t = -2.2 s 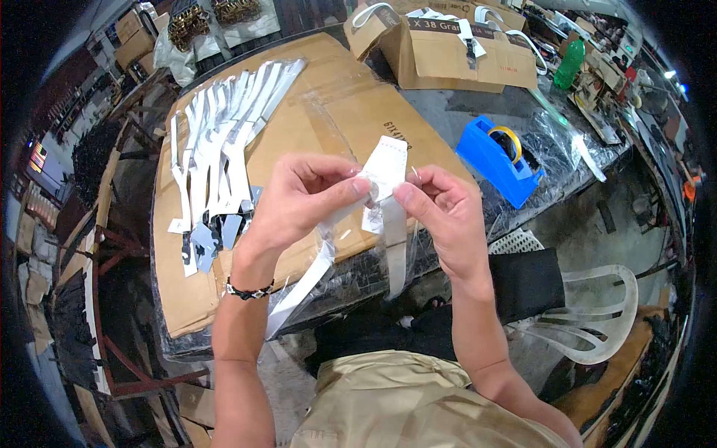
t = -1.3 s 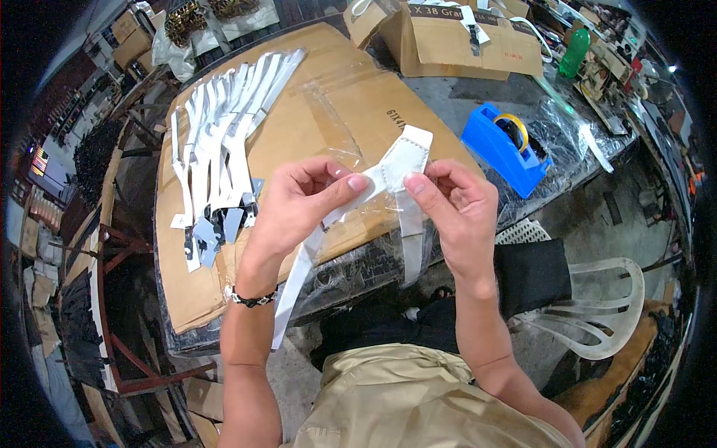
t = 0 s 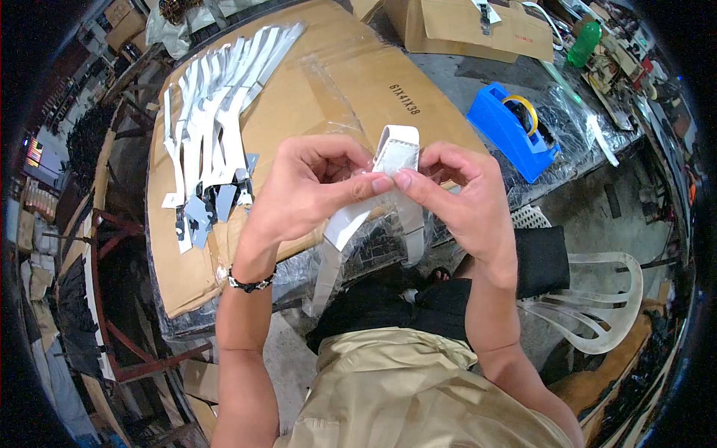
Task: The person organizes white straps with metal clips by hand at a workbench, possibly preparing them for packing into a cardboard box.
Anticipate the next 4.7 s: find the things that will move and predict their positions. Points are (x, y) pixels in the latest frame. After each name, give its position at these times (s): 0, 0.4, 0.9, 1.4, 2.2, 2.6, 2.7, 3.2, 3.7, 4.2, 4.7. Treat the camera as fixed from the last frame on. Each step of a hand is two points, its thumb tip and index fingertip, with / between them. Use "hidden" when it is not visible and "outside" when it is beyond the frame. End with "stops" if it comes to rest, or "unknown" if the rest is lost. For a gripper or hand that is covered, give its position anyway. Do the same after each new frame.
white Y-shaped strap with clear plastic wrap: (387, 177) (389, 179) (391, 182) (388, 183) (381, 190) (382, 189) (383, 188) (374, 185) stops
left hand: (383, 187)/(374, 178) (387, 188)/(378, 180) (388, 190)/(378, 183) (386, 189)/(377, 189) (392, 206)/(391, 199) (389, 202)/(389, 203) (386, 200)/(386, 202) (372, 197)/(374, 195) stops
right hand: (401, 177)/(412, 183) (403, 178)/(418, 188) (407, 173)/(413, 180) (404, 182)/(412, 185) (399, 181)/(408, 186) (406, 179)/(407, 180) (426, 168)/(421, 168) (533, 195)/(527, 195) (557, 145)/(553, 145) (555, 141)/(554, 149) (563, 154)/(557, 153)

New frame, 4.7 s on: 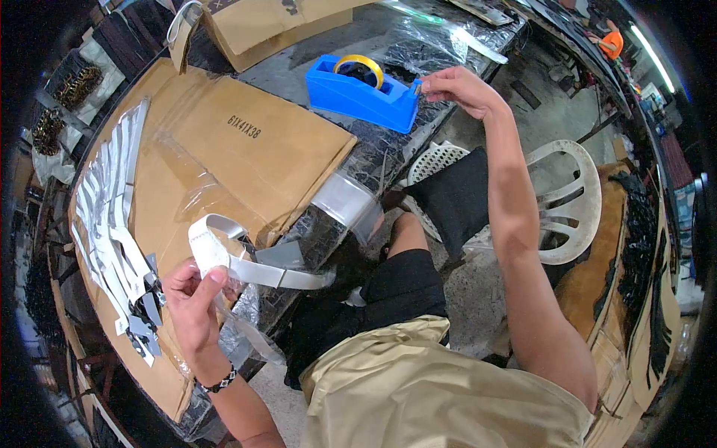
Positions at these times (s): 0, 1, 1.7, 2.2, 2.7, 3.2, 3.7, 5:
white Y-shaped strap with clear plastic wrap: (216, 255) (218, 256) (220, 268) (220, 267) (228, 259) (232, 260) (219, 265) (219, 276)
left hand: (219, 271)/(221, 261) (223, 266)/(226, 263) (234, 269)/(239, 267) (236, 269)/(240, 271) (240, 263)/(243, 271) (235, 265)/(236, 270) (227, 278)/(230, 278) (223, 287)/(229, 285)
right hand: (424, 85)/(419, 87) (441, 92)/(434, 93) (227, 264)/(194, 238) (233, 260)/(196, 242) (236, 252)/(211, 235) (236, 251)/(218, 201) (226, 208)/(220, 184) (228, 277)/(232, 268)

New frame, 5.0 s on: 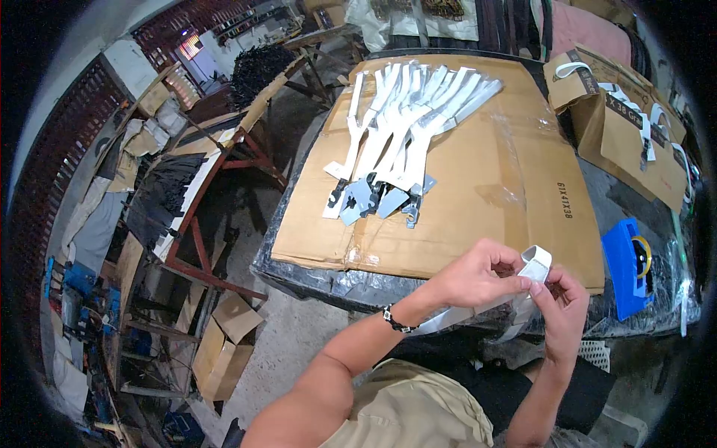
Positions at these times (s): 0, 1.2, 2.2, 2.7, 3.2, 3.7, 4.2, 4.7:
white Y-shaped strap with clear plastic wrap: (529, 278) (527, 276) (523, 280) (522, 281) (521, 289) (526, 269) (560, 282) (574, 279)
left hand: (527, 286)/(522, 287) (522, 281)/(519, 282) (520, 283)/(517, 285) (516, 282)/(513, 286) (515, 292)/(512, 292) (496, 286)/(518, 266) (525, 306)/(535, 277) (549, 309)/(509, 279)
right hand: (534, 286)/(539, 285) (540, 282)/(534, 283) (530, 288)/(531, 286) (531, 291)/(530, 286) (542, 273)/(529, 277) (552, 282)/(543, 263) (602, 304)/(622, 243) (640, 162)/(606, 180)

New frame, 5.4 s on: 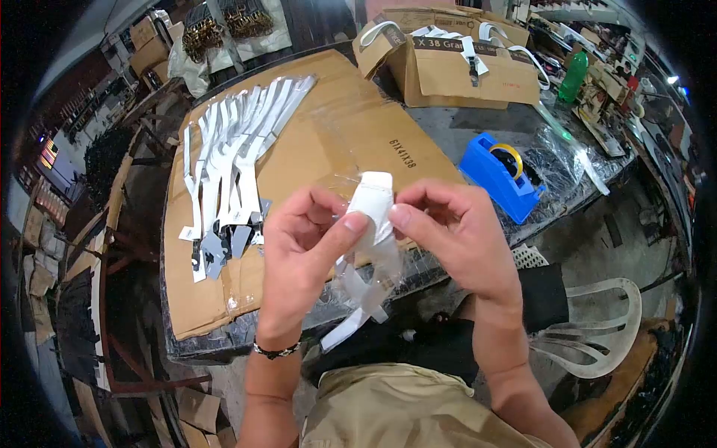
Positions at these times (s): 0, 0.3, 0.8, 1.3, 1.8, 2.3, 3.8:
white Y-shaped strap with clear plastic wrap: (371, 218) (375, 176) (447, 51) (408, 175) (401, 216) (396, 225) (402, 236)
left hand: (356, 215)/(348, 213) (350, 170)/(342, 144) (471, 69)/(416, 9) (419, 191)/(400, 151) (405, 224)/(396, 200) (398, 232)/(396, 211) (387, 242)/(380, 233)
right hand: (394, 215)/(392, 217) (409, 146)/(408, 153) outside/(476, 37) (433, 168)/(436, 170) (418, 215)/(426, 208) (409, 218)/(415, 215) (406, 236)/(416, 236)

